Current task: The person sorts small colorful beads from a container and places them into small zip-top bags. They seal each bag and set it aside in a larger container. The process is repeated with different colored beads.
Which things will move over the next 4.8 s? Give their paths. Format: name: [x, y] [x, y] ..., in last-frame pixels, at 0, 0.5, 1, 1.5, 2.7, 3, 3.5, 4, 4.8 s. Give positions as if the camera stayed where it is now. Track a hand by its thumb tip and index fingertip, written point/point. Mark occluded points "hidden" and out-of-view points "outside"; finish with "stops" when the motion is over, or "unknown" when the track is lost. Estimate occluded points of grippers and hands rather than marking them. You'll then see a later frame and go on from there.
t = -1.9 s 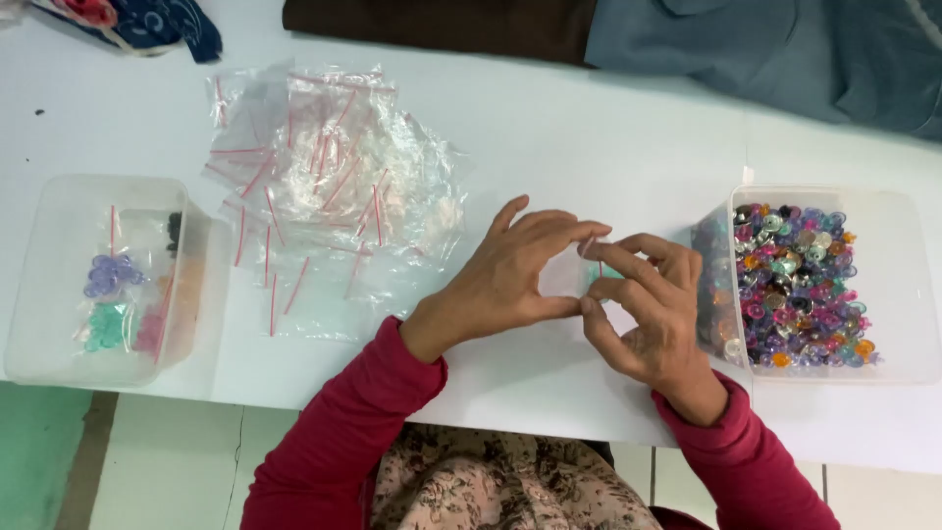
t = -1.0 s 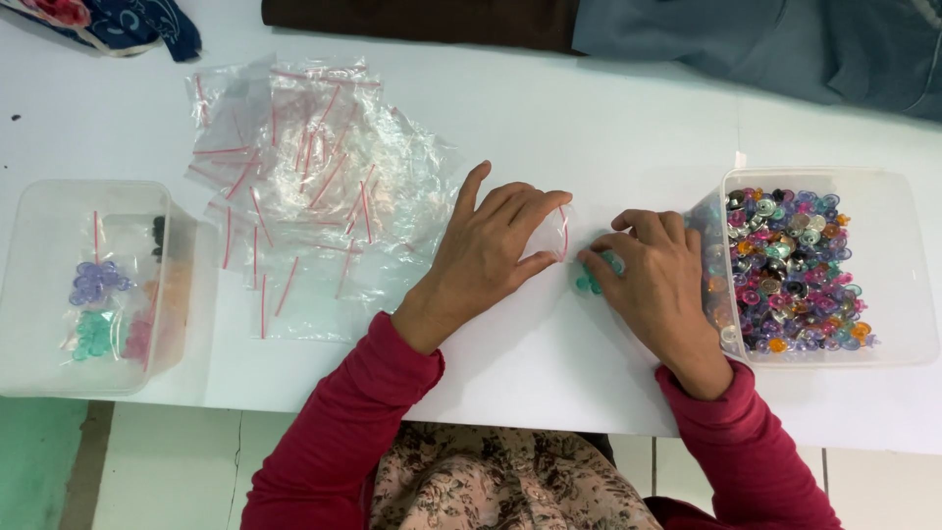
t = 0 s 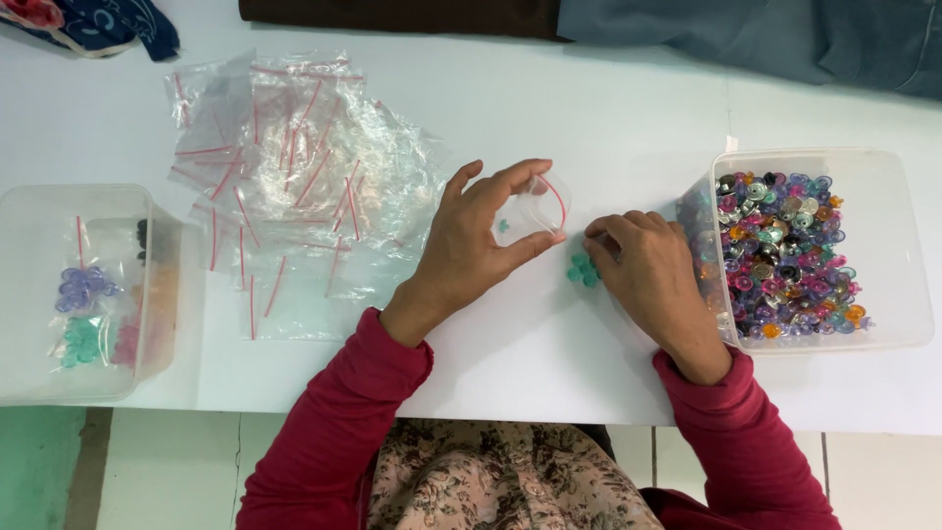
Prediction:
small clear zip-top bag: [531, 211] [546, 235] [527, 203] [537, 219] [517, 194] [539, 226] [549, 241] [517, 193] [511, 188]
left hand: [558, 241]/[547, 165] [563, 260]/[564, 195] [554, 228]/[534, 154] [562, 244]/[550, 171] [545, 218]/[520, 147] [556, 247]/[552, 182] [560, 261]/[562, 200] [551, 215]/[525, 151] [546, 208]/[516, 141]
right hand: [589, 244]/[594, 235] [596, 224]/[595, 213] [585, 250]/[590, 241] [605, 225]/[598, 210] [616, 258]/[599, 244] [622, 271]/[611, 259] [615, 234]/[600, 233] [592, 260]/[583, 250] [608, 256]/[595, 249]

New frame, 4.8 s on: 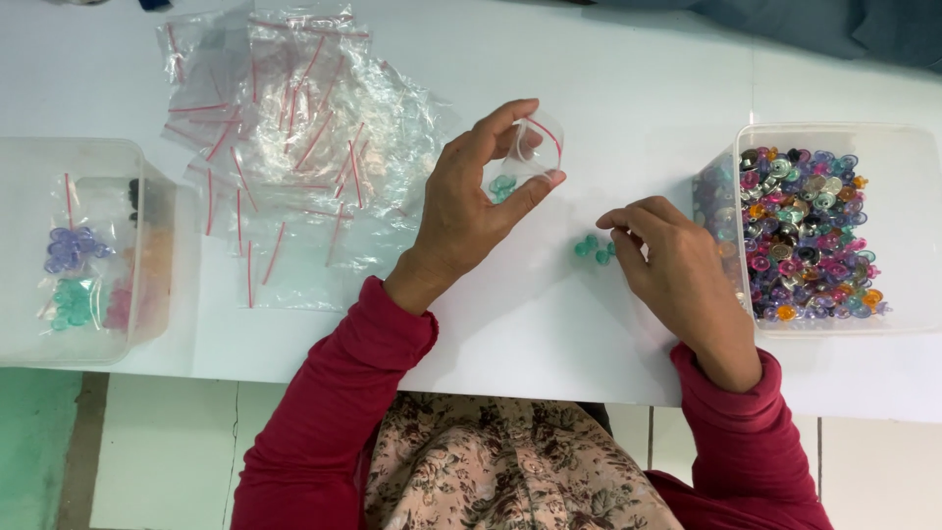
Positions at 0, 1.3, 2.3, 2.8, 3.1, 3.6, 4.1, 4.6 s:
small clear zip-top bag: [525, 158] [541, 175] [551, 187] [543, 176] [522, 157] [570, 213] [587, 208] [584, 191]
bunch of teal beads: [593, 249] [515, 194] [525, 196] [521, 196] [504, 182] [538, 207] [572, 233] [562, 218]
left hand: [561, 181]/[533, 107] [563, 199]/[551, 130] [562, 211]/[563, 148] [573, 203]/[558, 137] [554, 176]/[527, 110] [575, 234]/[585, 174] [581, 218]/[569, 132] [568, 204]/[566, 199]
right hand: [621, 235]/[607, 227] [599, 241]/[595, 227] [596, 236]/[591, 221] [617, 214]/[610, 198] [599, 260]/[591, 242] [603, 222]/[608, 209] [618, 216]/[618, 205] [598, 213]/[637, 148]

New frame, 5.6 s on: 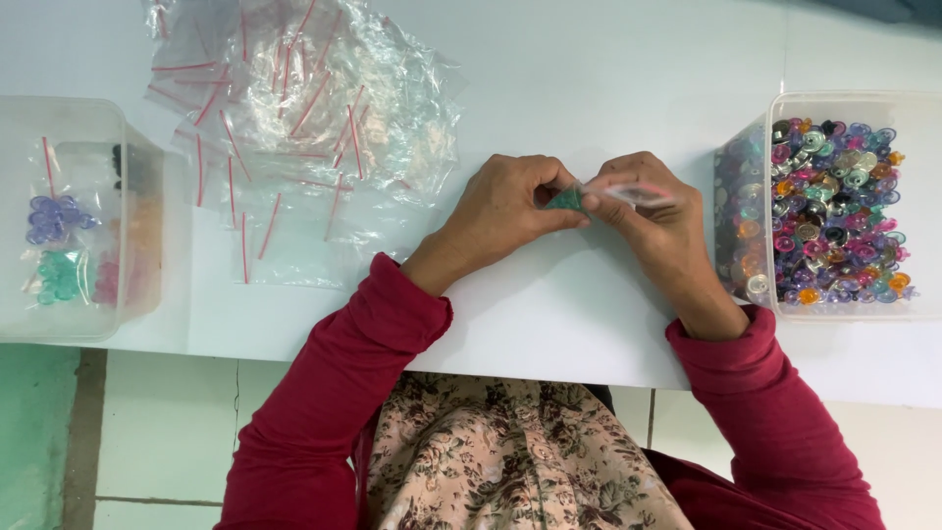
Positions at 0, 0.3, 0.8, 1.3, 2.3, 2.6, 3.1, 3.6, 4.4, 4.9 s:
small clear zip-top bag: [611, 196] [618, 187] [608, 165] [603, 178] [602, 176] [598, 168] [602, 159] [606, 185] [608, 193] [616, 202]
bunch of teal beads: [565, 200] [589, 212] [579, 205] [579, 203] [572, 207] [583, 204] [576, 196] [586, 217] [592, 223] [597, 235]
left hand: [591, 225]/[575, 205] [588, 206]/[580, 199] [576, 193]/[566, 195] [576, 192]/[561, 198] [577, 193]/[559, 199] [578, 200]/[559, 197] [585, 211]/[579, 193] [587, 231]/[567, 220] [595, 215]/[589, 216] [600, 225]/[569, 241]
right hand: [584, 196]/[584, 191] [586, 188]/[587, 186] [588, 196]/[593, 190] [595, 196]/[609, 192] [593, 196]/[605, 201] [594, 193]/[606, 197] [590, 188]/[599, 184] [590, 198]/[603, 187] [591, 194]/[599, 187] [577, 206]/[585, 198]

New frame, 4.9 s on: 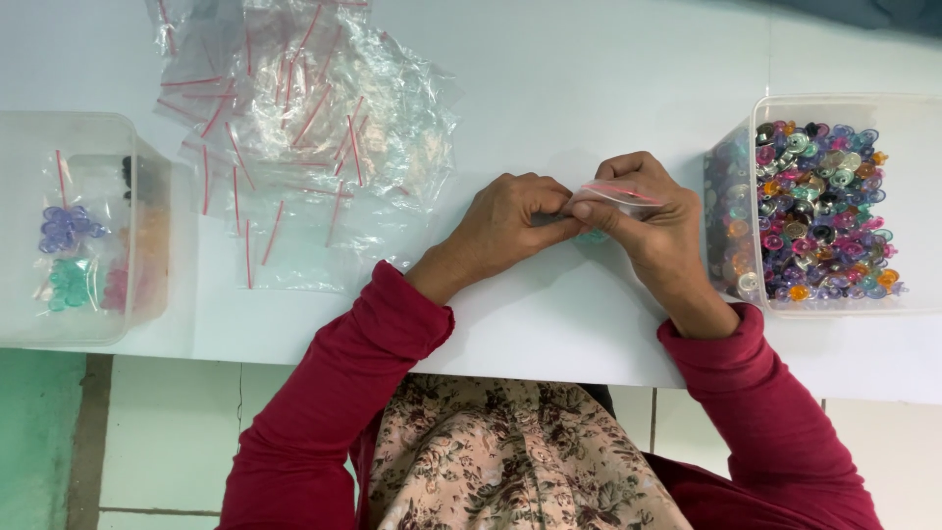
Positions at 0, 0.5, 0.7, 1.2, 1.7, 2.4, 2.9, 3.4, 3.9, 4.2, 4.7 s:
small clear zip-top bag: [609, 203] [599, 185] [600, 183] [598, 179] [607, 189] [618, 208] [602, 196] [589, 191] [591, 190] [591, 191] [599, 203]
bunch of teal beads: [592, 236] [585, 217] [587, 214] [590, 211] [589, 227] [597, 244] [587, 224] [571, 216] [572, 213] [569, 216] [586, 216]
left hand: [594, 225]/[564, 241] [583, 203]/[569, 219] [585, 203]/[573, 217] [585, 200]/[586, 203] [588, 215]/[581, 213] [596, 234]/[579, 243] [589, 215]/[582, 214] [575, 178]/[578, 163] [570, 172]/[568, 165] [568, 175]/[567, 174] [589, 197]/[585, 194]
right hand: [571, 208]/[580, 200] [581, 193]/[584, 186] [606, 182]/[605, 175] [598, 186]/[601, 178] [567, 204]/[575, 195] [585, 204]/[593, 202] [623, 175]/[630, 168] [609, 181]/[619, 171] [628, 168]/[631, 162] [625, 172]/[630, 165] [610, 189]/[617, 167]

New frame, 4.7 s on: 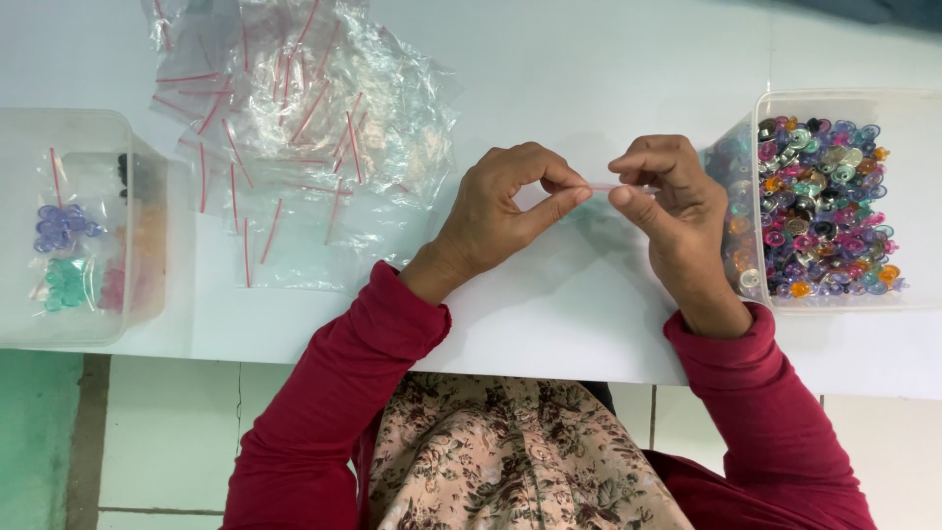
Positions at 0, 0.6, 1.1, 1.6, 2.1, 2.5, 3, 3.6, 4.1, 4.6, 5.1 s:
small clear zip-top bag: [599, 199] [609, 196] [604, 204] [603, 192] [588, 196] [584, 187] [584, 187] [585, 201] [536, 184] [276, 234] outside
bunch of teal beads: [586, 212] hidden hidden [564, 213] [556, 229] [561, 220] [550, 223] [547, 238] [520, 229] [316, 252] outside
left hand: [589, 193]/[584, 189] [587, 196]/[585, 191] [588, 195]/[585, 192] [578, 184]/[577, 183] [586, 202]/[577, 192] [583, 193]/[573, 195] [580, 195]/[569, 190] [586, 199]/[577, 198] [542, 164]/[543, 145] [252, 214]/[257, 227] outside
right hand: [610, 185]/[616, 162] [590, 201]/[600, 182] [553, 217]/[566, 211] [573, 204]/[578, 207] [558, 214]/[562, 210] [559, 203]/[561, 203] [552, 216]/[565, 216] [532, 218]/[545, 209] [532, 212]/[526, 201] [389, 207]/[368, 178] [38, 150]/outside

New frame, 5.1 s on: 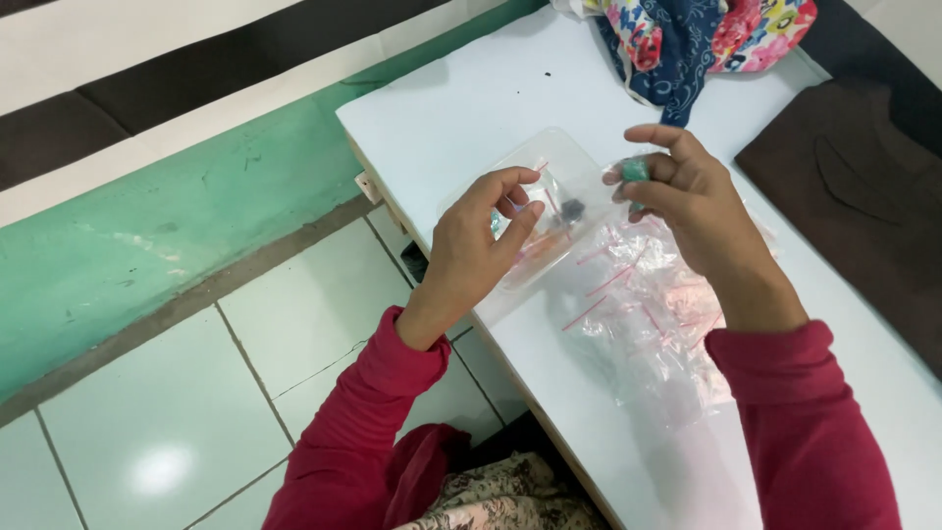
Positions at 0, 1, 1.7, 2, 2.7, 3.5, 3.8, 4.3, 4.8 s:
small clear zip-top bag: [615, 177] [537, 175] [590, 203] [590, 203] hidden hidden hidden hidden hidden
bunch of teal beads: [634, 171] [539, 176] [589, 201] [589, 201] hidden hidden hidden hidden hidden
left hand: [535, 210]/[535, 182] [564, 240]/[556, 226] [782, 391]/[807, 368] outside outside outside outside outside outside
right hand: [627, 190]/[628, 137] [553, 183]/[534, 182] [927, 454]/[905, 422] outside outside outside outside outside outside

